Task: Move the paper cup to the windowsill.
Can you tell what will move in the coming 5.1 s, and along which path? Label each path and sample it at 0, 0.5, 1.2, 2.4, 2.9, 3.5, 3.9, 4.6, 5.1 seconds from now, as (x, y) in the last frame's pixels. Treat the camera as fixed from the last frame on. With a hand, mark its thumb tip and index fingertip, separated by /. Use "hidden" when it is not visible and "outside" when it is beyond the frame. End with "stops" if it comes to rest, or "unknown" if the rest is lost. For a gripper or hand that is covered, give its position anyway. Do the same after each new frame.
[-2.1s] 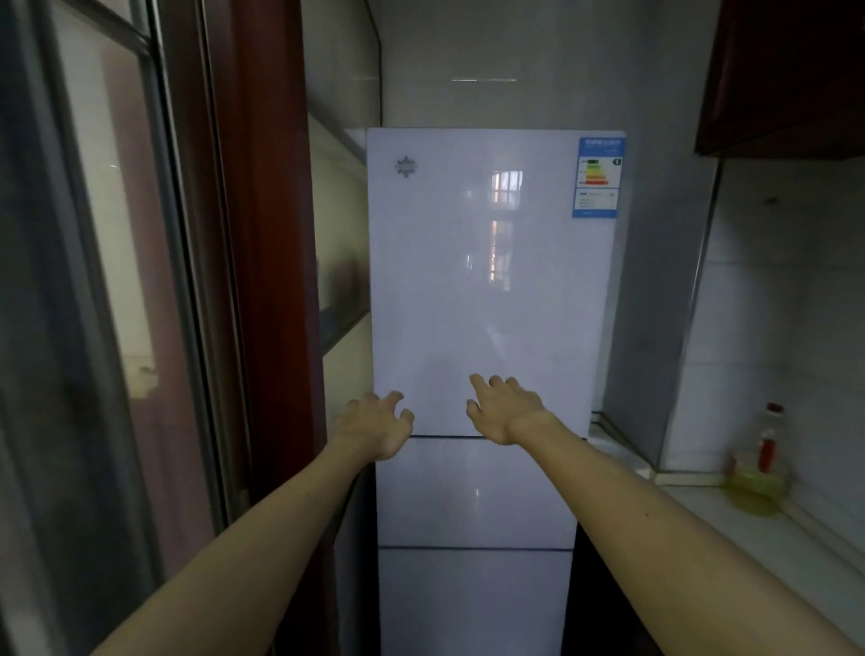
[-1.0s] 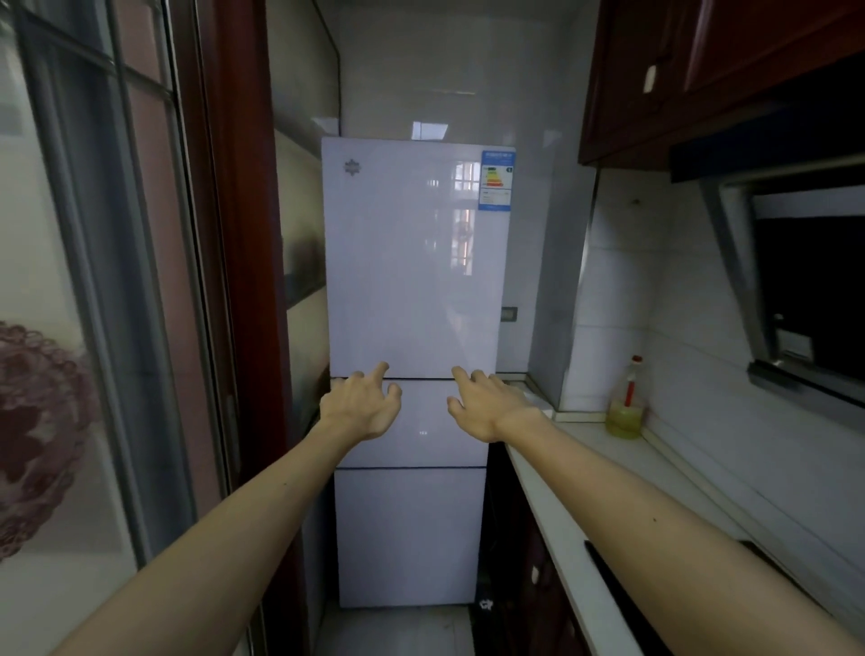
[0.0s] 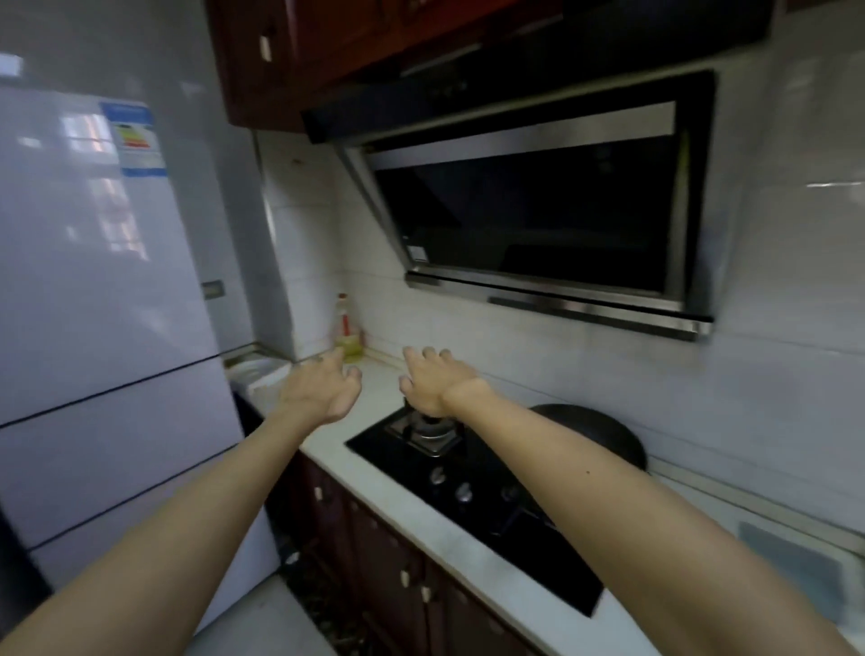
left hand: (351, 364)/(341, 355) (636, 394)/(621, 373) (864, 508)/(834, 484) (801, 633)/(808, 638) (819, 654)/outside outside outside unknown
right hand: (404, 375)/(411, 357) (710, 404)/(717, 377) outside outside outside outside outside unknown

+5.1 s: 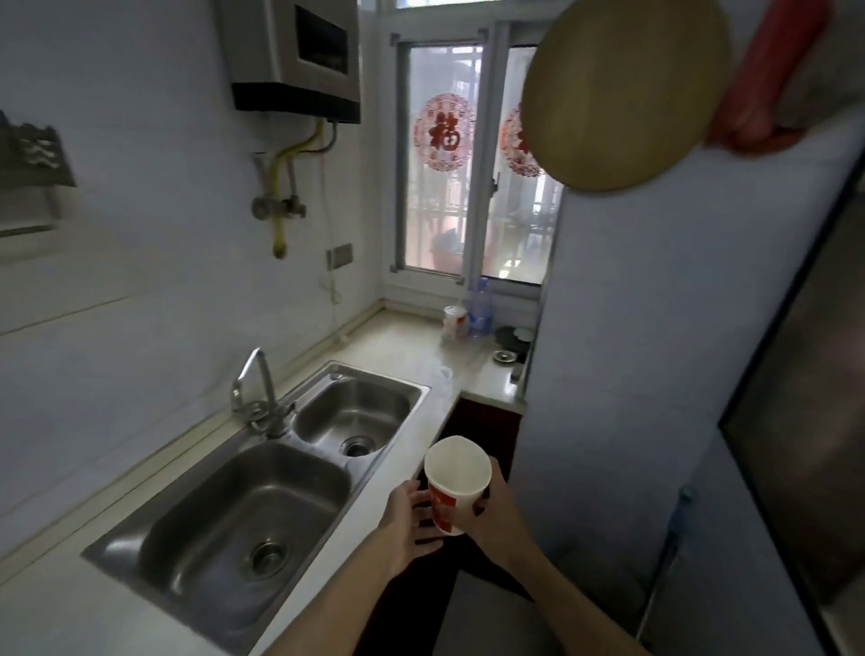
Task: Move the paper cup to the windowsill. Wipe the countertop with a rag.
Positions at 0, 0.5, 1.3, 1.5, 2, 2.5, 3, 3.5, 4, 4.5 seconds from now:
red and white paper cup: (456, 483) (488, 393) (495, 332) (488, 330) (462, 319) (451, 331) (445, 342) stops
left hand: (421, 485)/(444, 500) (462, 397)/(478, 413) (473, 343)/(484, 351) (468, 339)/(478, 348) (445, 331)/(454, 337) (437, 345)/(443, 346) (431, 352)/(439, 354) (428, 349)/(438, 353) (430, 309)/(425, 314) (400, 286)/(386, 278)
right hand: (440, 509)/(464, 455) (476, 403)/(496, 378) (489, 335)/(499, 324) (480, 341)/(492, 321) (453, 327)/(465, 318) (444, 339)/(454, 328) (439, 351)/(448, 339) (438, 351)/(449, 339) (453, 311)/(457, 310) (428, 290)/(428, 280)

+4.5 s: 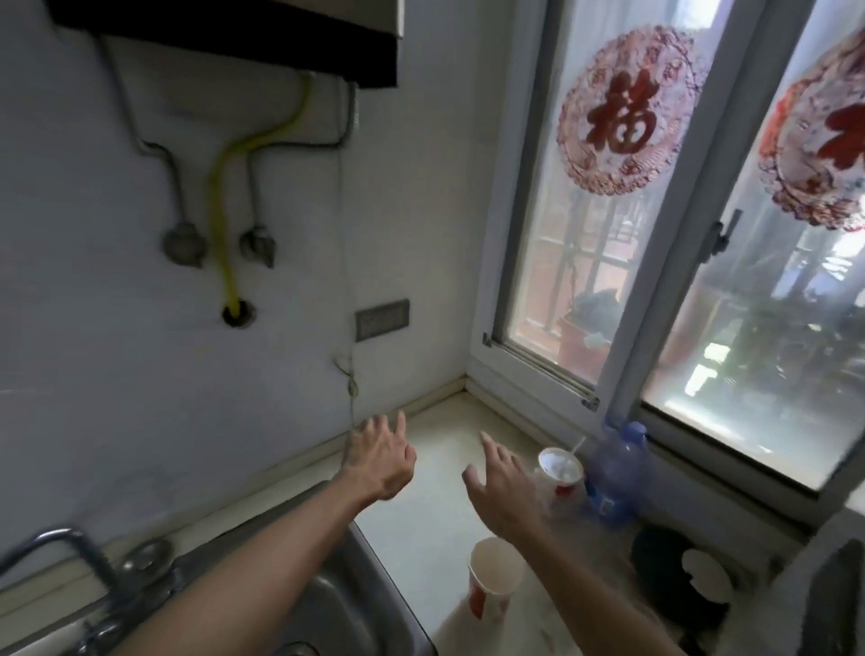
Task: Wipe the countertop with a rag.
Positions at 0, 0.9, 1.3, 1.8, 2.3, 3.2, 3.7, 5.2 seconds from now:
left hand: (409, 439)/(395, 405) outside unknown
right hand: (468, 463)/(483, 430) outside unknown

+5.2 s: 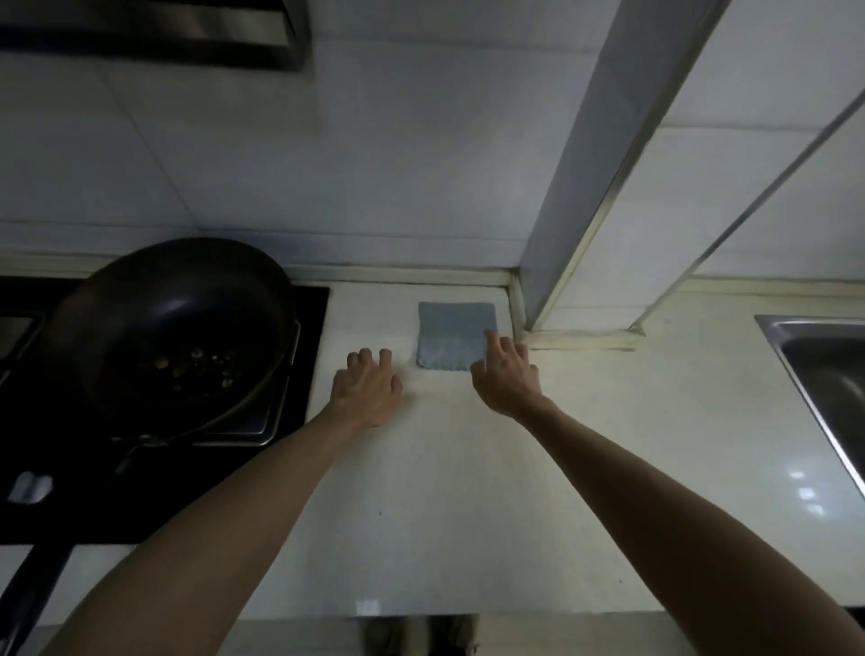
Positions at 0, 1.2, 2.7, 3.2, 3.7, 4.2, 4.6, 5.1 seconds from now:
blue-grey square rag: (457, 335) (457, 336) (494, 383) (440, 441) (540, 405) (442, 452) (507, 437) (455, 372)
left hand: (392, 375)/(381, 363) (363, 421)/(348, 386) stops
right hand: (475, 362)/(487, 333) (441, 333)/(457, 306) (460, 376)/(474, 344) (405, 454)/(413, 407) (503, 404)/(521, 365) (407, 469)/(407, 423) (472, 439)/(486, 401) (419, 375)/(431, 338)

